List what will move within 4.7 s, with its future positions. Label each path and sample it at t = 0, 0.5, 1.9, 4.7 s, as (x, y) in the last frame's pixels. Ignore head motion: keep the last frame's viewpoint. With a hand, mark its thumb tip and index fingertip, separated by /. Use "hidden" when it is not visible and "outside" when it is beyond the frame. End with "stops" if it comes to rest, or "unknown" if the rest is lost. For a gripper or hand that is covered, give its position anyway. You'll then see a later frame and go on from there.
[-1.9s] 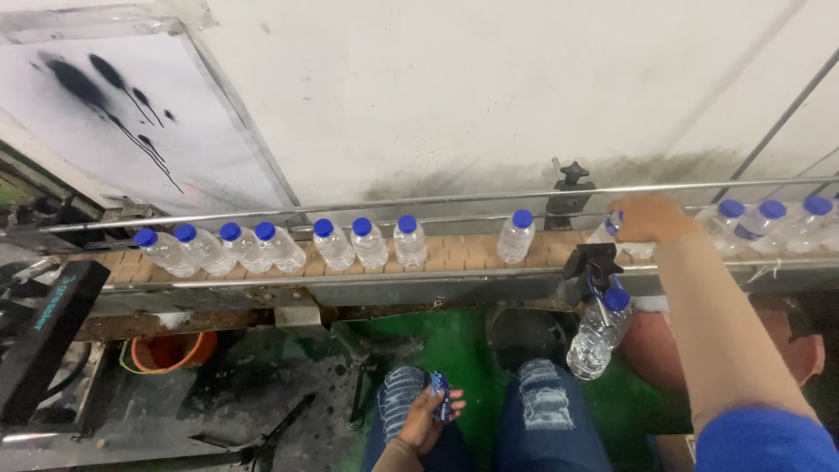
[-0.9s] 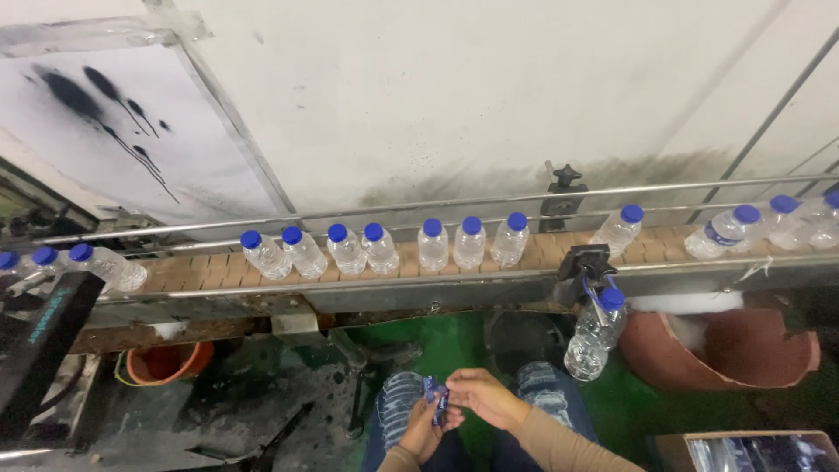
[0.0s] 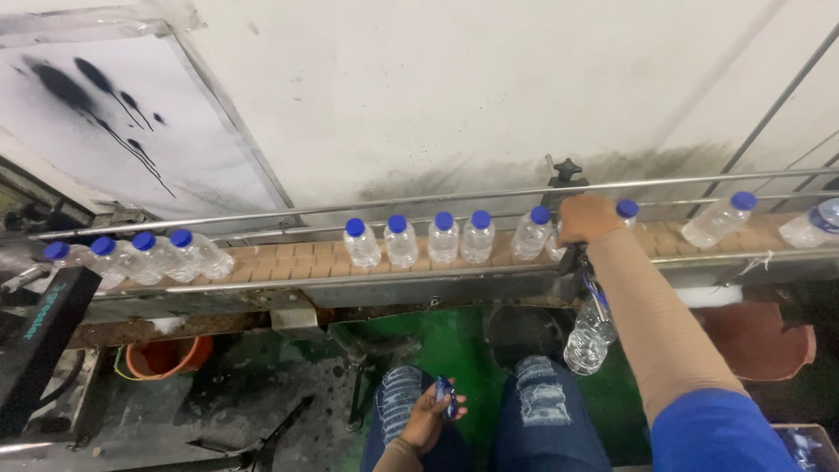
blue sleeve label: (560, 227) (621, 232) (621, 232) hidden
right hand: (556, 247)/(573, 235) (446, 389)/(448, 375) (747, 303)/(763, 290) unknown

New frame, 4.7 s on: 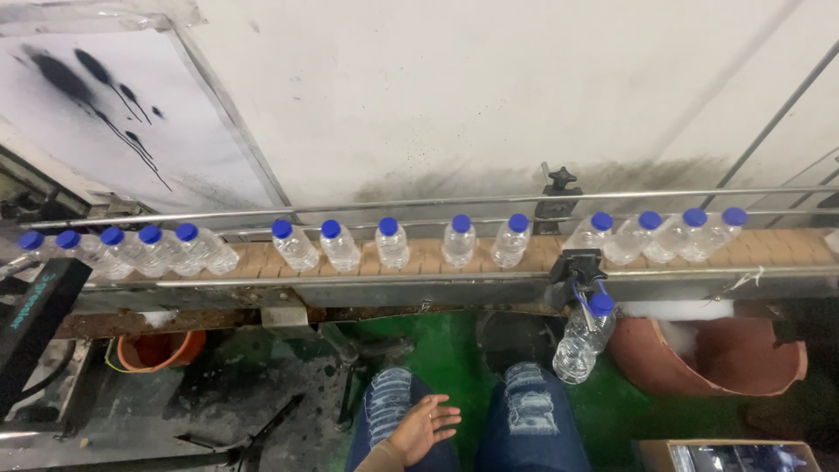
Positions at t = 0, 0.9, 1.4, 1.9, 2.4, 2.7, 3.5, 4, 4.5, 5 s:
thick stack of blue sleeve labels: hidden (455, 400) (477, 438) (493, 456) (461, 408) (432, 363) (445, 421) (429, 414) (403, 384) (405, 395)
blue sleeve label: hidden hidden hidden hidden hidden hidden hidden hidden (389, 397) (388, 225)
left hand: (435, 394)/(447, 398) (457, 391)/(465, 381) (484, 468)/(473, 427) (485, 471)/(485, 452) (454, 421)/(460, 407) (429, 377)/(435, 360) (447, 422)/(461, 402) (440, 406)/(444, 401) (417, 371)/(418, 367) (412, 377)/(419, 386)

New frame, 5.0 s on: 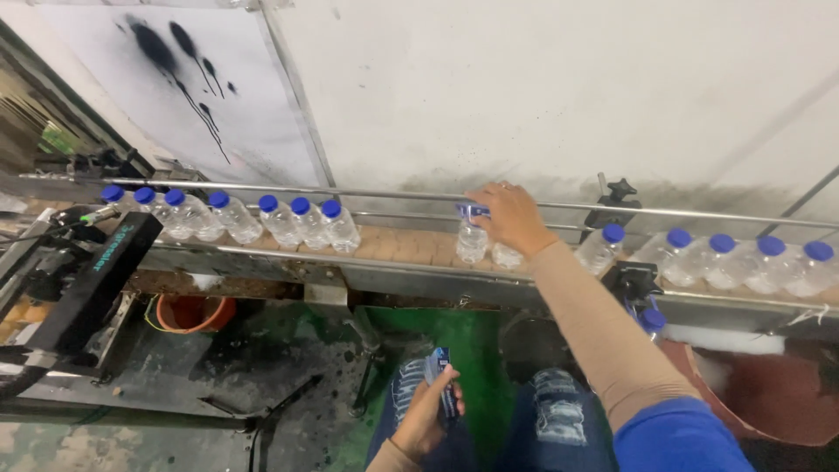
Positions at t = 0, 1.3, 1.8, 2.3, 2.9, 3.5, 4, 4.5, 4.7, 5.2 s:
thick stack of blue sleeve labels: (443, 383) (435, 375) (454, 393) (443, 389) (457, 394) (451, 389) (454, 386) (456, 393) (456, 393) (435, 385)
blue sleeve label: (472, 211) (814, 253) (814, 253) (814, 253) (814, 253) (814, 253) hidden hidden hidden hidden
blue sleeve label: hidden (456, 338) (497, 233) (798, 256) (798, 256) (798, 256) (798, 256) (798, 256) (798, 256) hidden
blue sleeve label: hidden hidden hidden hidden hidden hidden (543, 340) (613, 238) (627, 244) (740, 244)
left hand: (452, 367)/(457, 377) (442, 358)/(451, 358) (459, 384)/(466, 382) (461, 389)/(453, 382) (469, 385)/(473, 386) (469, 389)/(460, 379) (462, 374)/(466, 372) (461, 383)/(469, 383) (465, 391)/(470, 385) (448, 375)/(445, 370)
right hand: (470, 221)/(466, 203) (455, 338)/(450, 344) (500, 244)/(476, 219) (475, 329)/(477, 300) (538, 244)/(538, 243) (553, 269)/(565, 247) (496, 336)/(496, 342) (599, 250)/(584, 227) (613, 255)/(609, 237) (457, 384)/(460, 383)

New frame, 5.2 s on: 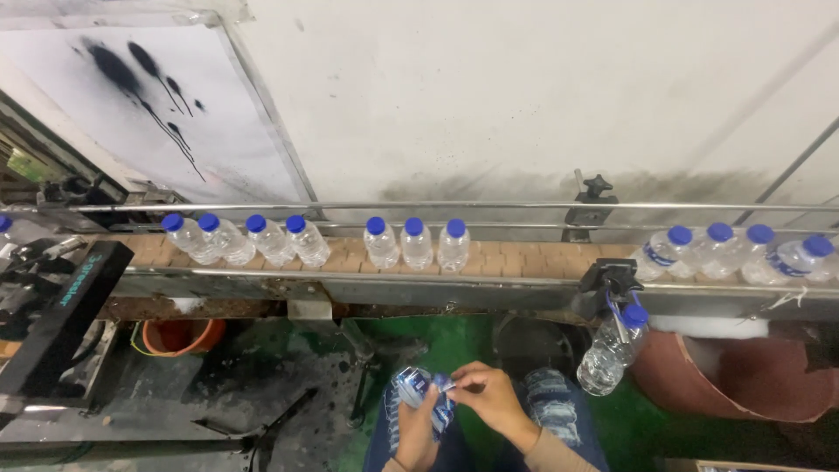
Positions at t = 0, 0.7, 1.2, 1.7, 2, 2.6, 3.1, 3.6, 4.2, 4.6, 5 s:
thick stack of blue sleeve labels: (425, 395) (442, 409) (425, 398) (447, 409) (449, 408) (428, 395) (463, 431) (472, 440) (468, 435) (444, 411) (457, 416)
blue sleeve label: (446, 384) (482, 245) (633, 260) (633, 260) (633, 260) (633, 260) (633, 260) hidden hidden hidden hidden
blue sleeve label: hidden hidden hidden (507, 266) (525, 246) (644, 262) (644, 262) (644, 262) (644, 262) (644, 262) hidden
blue sleeve label: hidden hidden hidden hidden hidden (465, 386) (540, 232) (569, 252) (719, 260) stops
blue sleeve label: hidden hidden hidden hidden hidden hidden hidden hidden hidden (474, 405) (516, 269)
left hand: (436, 384)/(435, 378) (441, 395)/(453, 394) (444, 392)/(438, 385) (462, 398)/(459, 401) (459, 397)/(463, 404) (446, 385)/(443, 379) (483, 431)/(484, 432) (494, 448)/(490, 456) (477, 442)/(487, 443) (464, 410)/(459, 399) (470, 403)/(473, 410)
right hand: (446, 393)/(449, 392) (494, 246)/(478, 230) (447, 381)/(445, 347) (487, 264)/(488, 274) (525, 249)/(510, 224) (452, 396)/(449, 374) (522, 236)/(526, 235) (560, 264)/(547, 223) (479, 395)/(474, 365) (466, 419)/(466, 408) (483, 274)/(484, 286)

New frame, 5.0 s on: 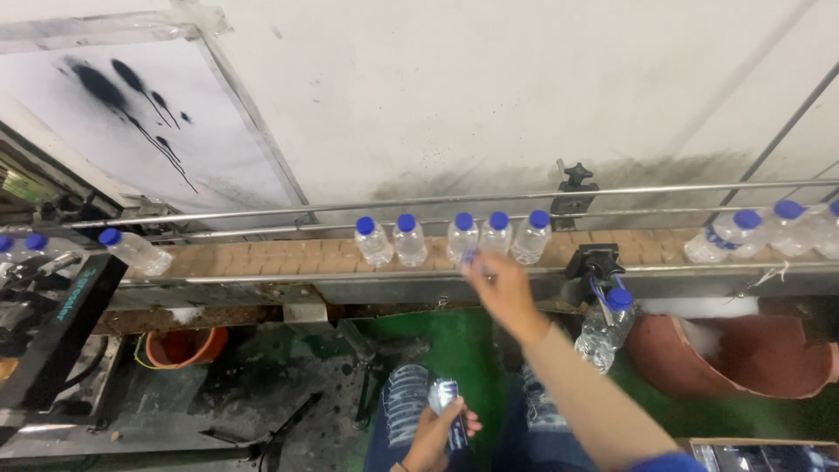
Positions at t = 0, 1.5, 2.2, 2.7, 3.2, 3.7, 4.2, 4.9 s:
thick stack of blue sleeve labels: (450, 412) (448, 408) (445, 404) (417, 396) (454, 429) (451, 425) (443, 416) (432, 395)
blue sleeve label: (472, 260) (727, 228) (727, 228) (727, 228) hidden hidden hidden hidden
blue sleeve label: hidden (544, 228) (600, 217) (666, 223) (666, 223) hidden hidden hidden
blue sleeve label: hidden hidden hidden (439, 384) (434, 301) (428, 216) (485, 248) (567, 243)
left hand: (462, 398)/(465, 405) (462, 398)/(463, 401) (455, 407)/(458, 397) (432, 391)/(426, 382) (472, 439)/(479, 448) (460, 422)/(469, 421) (460, 416)/(454, 407) (439, 387)/(445, 389)
right hand: (465, 270)/(467, 281) (534, 244)/(532, 244) (588, 238)/(595, 202) (440, 401)/(443, 391) (430, 426)/(421, 383) (429, 225)/(432, 224) (489, 258)/(482, 234) (451, 294)/(450, 298)

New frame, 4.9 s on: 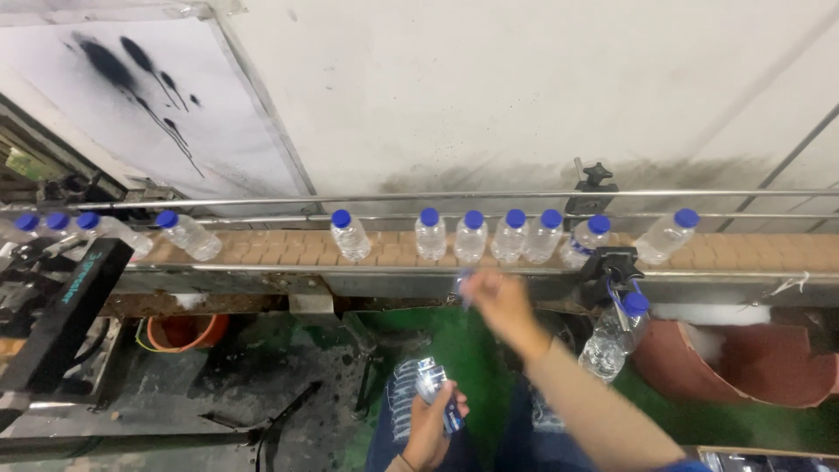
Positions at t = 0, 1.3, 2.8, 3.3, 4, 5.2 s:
thick stack of blue sleeve labels: (439, 392) (417, 393) (449, 420) (457, 415) (446, 408) (446, 407)
blue sleeve label: (464, 286) (624, 241) (624, 241) hidden hidden hidden
blue sleeve label: hidden (431, 372) (493, 249) stops
blue sleeve label: hidden hidden hidden hidden (466, 395) (542, 225)
left hand: (446, 384)/(452, 386) (428, 380)/(431, 376) (453, 412)/(462, 409) (468, 420)/(474, 424) (465, 407)/(458, 393) (457, 413)/(462, 405)
right hand: (464, 291)/(462, 296) (434, 364)/(436, 365) (440, 310)/(436, 287) (456, 440)/(464, 380) (464, 416)/(470, 410) (546, 237)/(550, 231)

